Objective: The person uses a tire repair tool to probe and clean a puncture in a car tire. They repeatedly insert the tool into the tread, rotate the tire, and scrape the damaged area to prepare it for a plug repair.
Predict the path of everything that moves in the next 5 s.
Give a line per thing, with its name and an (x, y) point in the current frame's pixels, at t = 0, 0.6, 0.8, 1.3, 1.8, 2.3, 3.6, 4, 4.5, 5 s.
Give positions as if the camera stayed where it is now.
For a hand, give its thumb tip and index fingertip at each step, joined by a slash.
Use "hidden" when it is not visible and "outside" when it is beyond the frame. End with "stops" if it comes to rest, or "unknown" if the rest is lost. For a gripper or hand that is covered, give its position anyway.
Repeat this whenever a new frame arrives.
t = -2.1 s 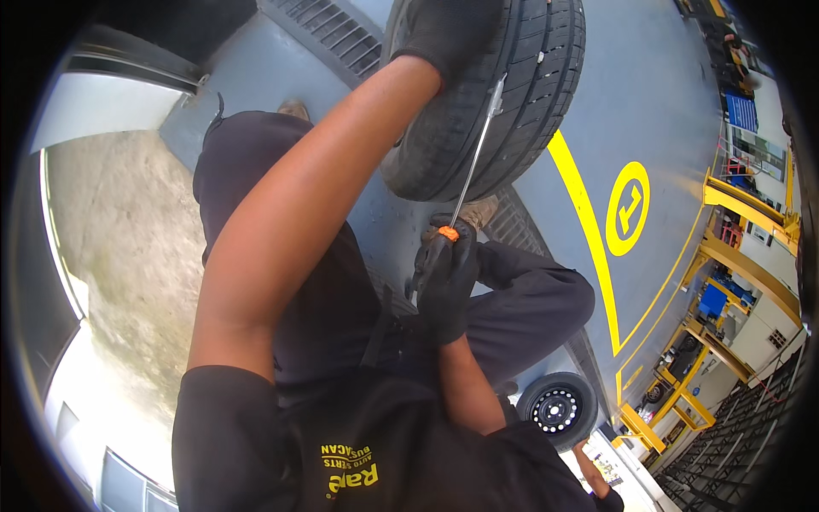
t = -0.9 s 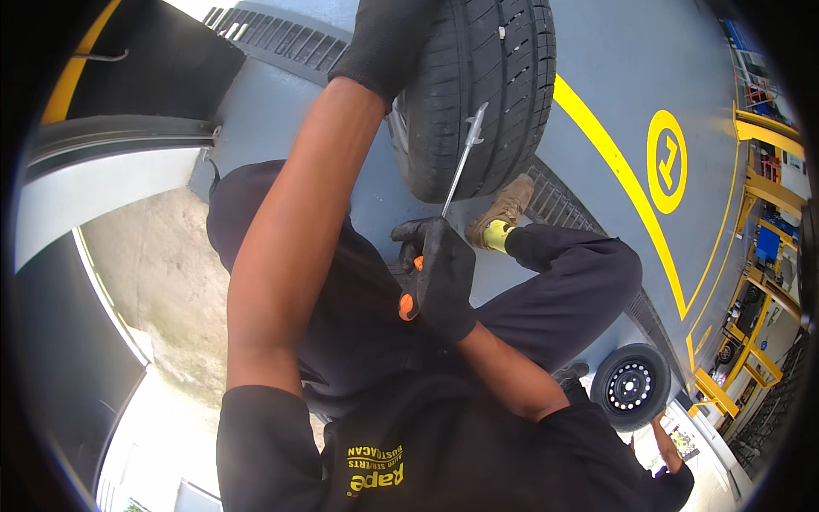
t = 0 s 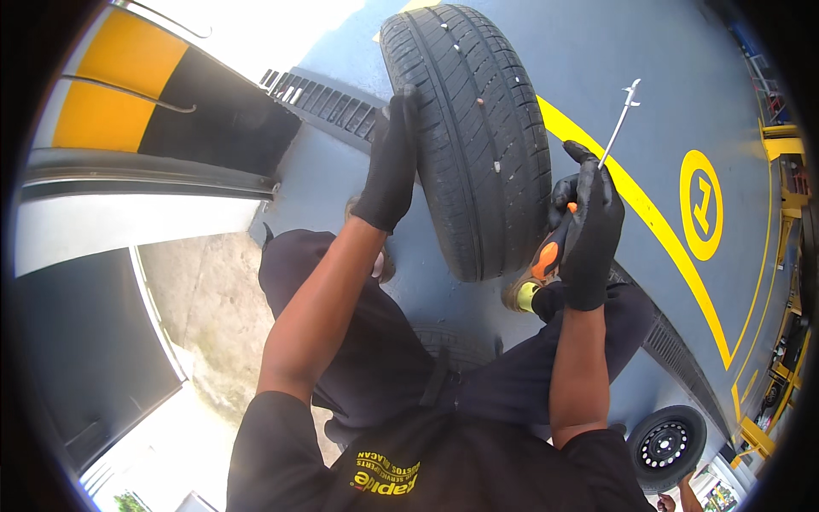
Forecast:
black car tire on wheel: (471, 138) (509, 163) (508, 165) (504, 174) (503, 173) (501, 179) (497, 178) (488, 174) (491, 180) (502, 174)
orange-handled tire repair tool: (586, 189) (535, 208) (539, 225) (534, 241) (539, 244) (539, 246) (507, 245) (503, 243) (529, 185) (632, 101)
left hand: (408, 89)/(421, 103) (493, 139)/(490, 104) (496, 129)/(482, 101) (490, 125)/(481, 107) (474, 121)/(472, 103) (473, 115)/(472, 124) (467, 139)/(447, 126) (438, 127)/(438, 126) (479, 134)/(464, 80) (490, 124)/(491, 94)
right hand: (594, 167)/(568, 155) (533, 221)/(535, 182) (539, 244)/(538, 206) (540, 279)/(547, 222) (533, 264)/(545, 209) (532, 281)/(547, 218) (502, 271)/(511, 217) (499, 275)/(508, 216) (550, 214)/(522, 174) (622, 97)/(599, 77)

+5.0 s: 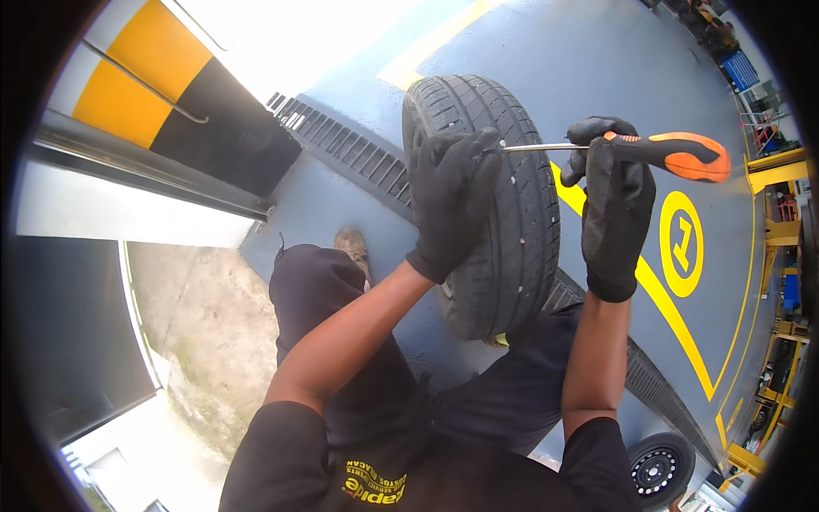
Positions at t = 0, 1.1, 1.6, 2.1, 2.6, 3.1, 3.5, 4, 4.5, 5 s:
black car tire on wheel: (493, 205) (475, 207) (474, 204) (467, 203) (473, 200) (471, 208) (475, 213) (475, 221) (472, 218) (478, 224)
orange-handled tire repair tool: (601, 142) (580, 184) (550, 189) (532, 213) (448, 217) (542, 156) (570, 160) (550, 195) (546, 173) (581, 203)
left hand: (485, 162)/(488, 136) (436, 166)/(441, 167) (418, 156)/(447, 159) (419, 158)/(443, 160) (421, 161)/(439, 166) (419, 167)/(441, 164) (414, 169)/(435, 167) (420, 171)/(448, 165) (422, 166)/(446, 169) (423, 173)/(441, 175)
right hand: (593, 139)/(576, 123) (603, 135)/(608, 132) (619, 166)/(622, 161) (604, 187)/(613, 137) (566, 191)/(497, 203) (635, 64)/(597, 106) (621, 116)/(616, 140) (651, 148)/(626, 184) (594, 126)/(598, 155) (698, 178)/(666, 188)

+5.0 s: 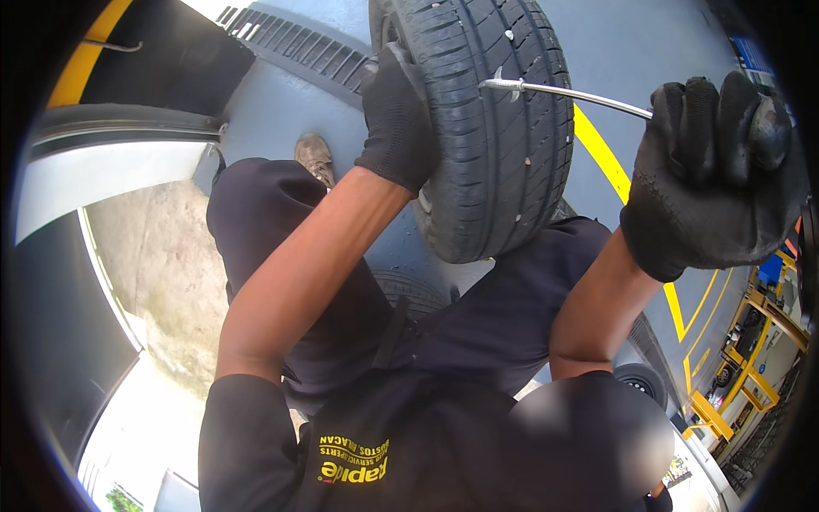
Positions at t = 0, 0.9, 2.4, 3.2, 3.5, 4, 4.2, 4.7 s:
black car tire on wheel: (479, 120) (471, 101) (482, 103) (480, 98) (475, 99) (469, 93) (487, 85) (497, 94)
orange-handled tire repair tool: (646, 115) (601, 59) (534, 156) (526, 124) (518, 117) (521, 77) (527, 68) (512, 121)
left hand: (408, 53)/(431, 58) (404, 34)/(410, 41) (417, 7)/outside outside outside outside (495, 42)/(490, 11) (484, 43)/(484, 21)

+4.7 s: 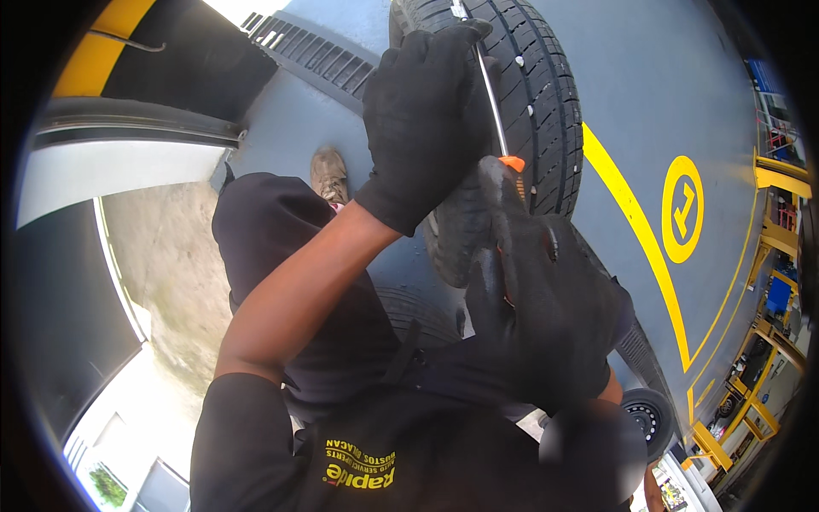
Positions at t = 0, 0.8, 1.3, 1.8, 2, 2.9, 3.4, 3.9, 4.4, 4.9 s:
black car tire on wheel: (496, 128) (485, 143) (484, 145) (467, 126) (466, 116) (465, 157) (457, 148) (486, 92) (475, 75) (452, 67)
orange-handled tire repair tool: (508, 159) (524, 139) (518, 134) (485, 102) (496, 96) (545, 98) (521, 45) (564, 16) (552, 20) (512, 116)
left hand: (487, 75)/(487, 51) (491, 56)/(437, 40) (499, 58)/(445, 41) (466, 33)/(422, 21) (452, 21)/(401, 15) (420, 82)/(406, 38) (420, 101)/(397, 39) (446, 20)/(435, 26) outside outside
right hand: (484, 267)/(498, 188) (535, 240)/(532, 166) (530, 230)/(532, 153) (517, 212)/(508, 142) (514, 186)/(517, 121) (515, 113)/(511, 88) (515, 76)/(512, 74) (569, 44)/(559, 39) (562, 40)/(549, 28) (526, 138)/(513, 122)

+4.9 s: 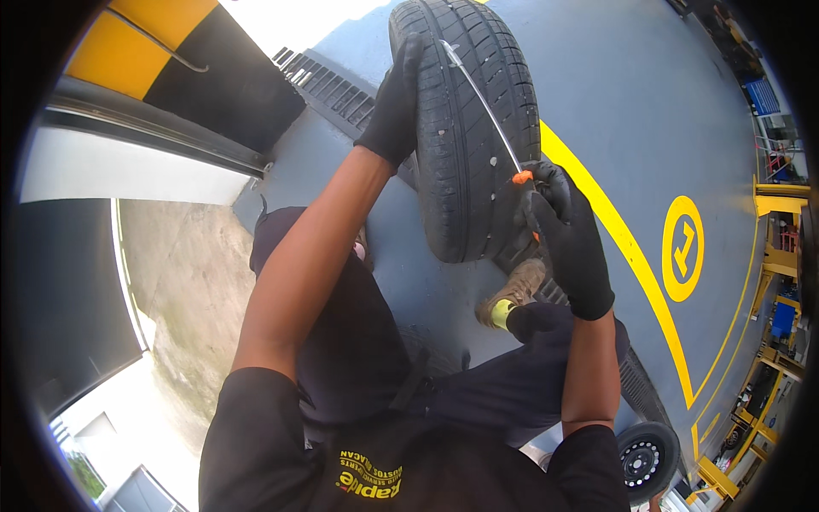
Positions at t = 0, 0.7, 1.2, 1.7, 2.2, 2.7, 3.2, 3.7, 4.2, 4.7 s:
black car tire on wheel: (471, 128) (471, 130) (471, 132) (479, 137) (479, 140) (468, 136) (465, 136) (487, 172) (522, 259) (527, 281)
orange-handled tire repair tool: (520, 173) (501, 234) (495, 231) (512, 192) (505, 161) (486, 109) (494, 110) (503, 104) (571, 289) (575, 293)
left hand: (420, 50)/(436, 41) (446, 66)/(421, 21) (447, 56)/(424, 29) (456, 53)/(448, 33) (450, 76)/(456, 43) (455, 72)/(444, 71) (438, 67)/(447, 81) (479, 124)/(467, 111) (519, 219)/(483, 177) (534, 271)/(490, 222)
right hand: (530, 192)/(520, 177) (503, 243)/(486, 246) (490, 244)/(486, 239) (518, 201)/(510, 193) (506, 173)/(501, 176) (486, 133)/(492, 119) (509, 148)/(511, 111) (513, 148)/(521, 138) (577, 326)/(587, 287) (577, 330)/(591, 294)

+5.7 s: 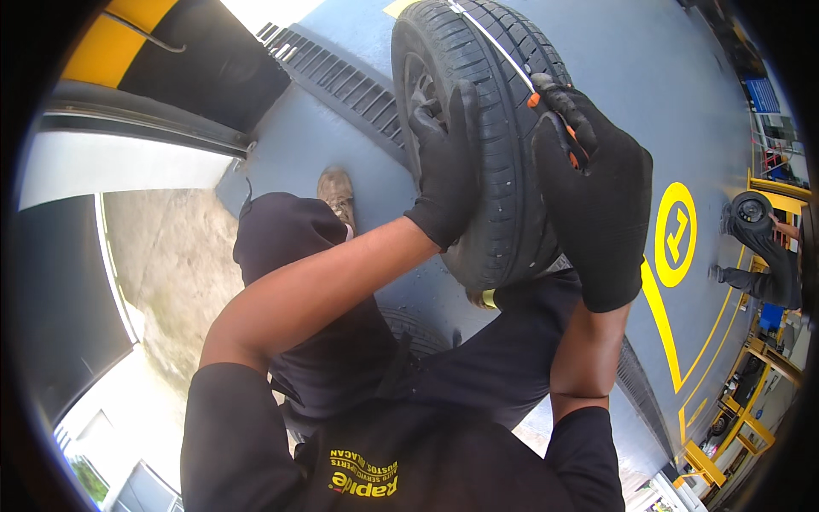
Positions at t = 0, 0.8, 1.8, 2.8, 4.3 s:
black car tire on wheel: (489, 141) (494, 144) (508, 137) (507, 126) (535, 98)
orange-handled tire repair tool: (532, 95) (505, 49) (588, 96) (595, 130) (578, 72)
left hand: (474, 102)/(442, 98) (470, 105)/(446, 110) (459, 65)/(451, 87) (435, 15)/(469, 27) (504, 47)/(522, 27)
right hand: (556, 128)/(556, 96) (525, 67)/(534, 46) (612, 122)/(596, 98) (613, 153)/(602, 125) (570, 80)/(580, 74)

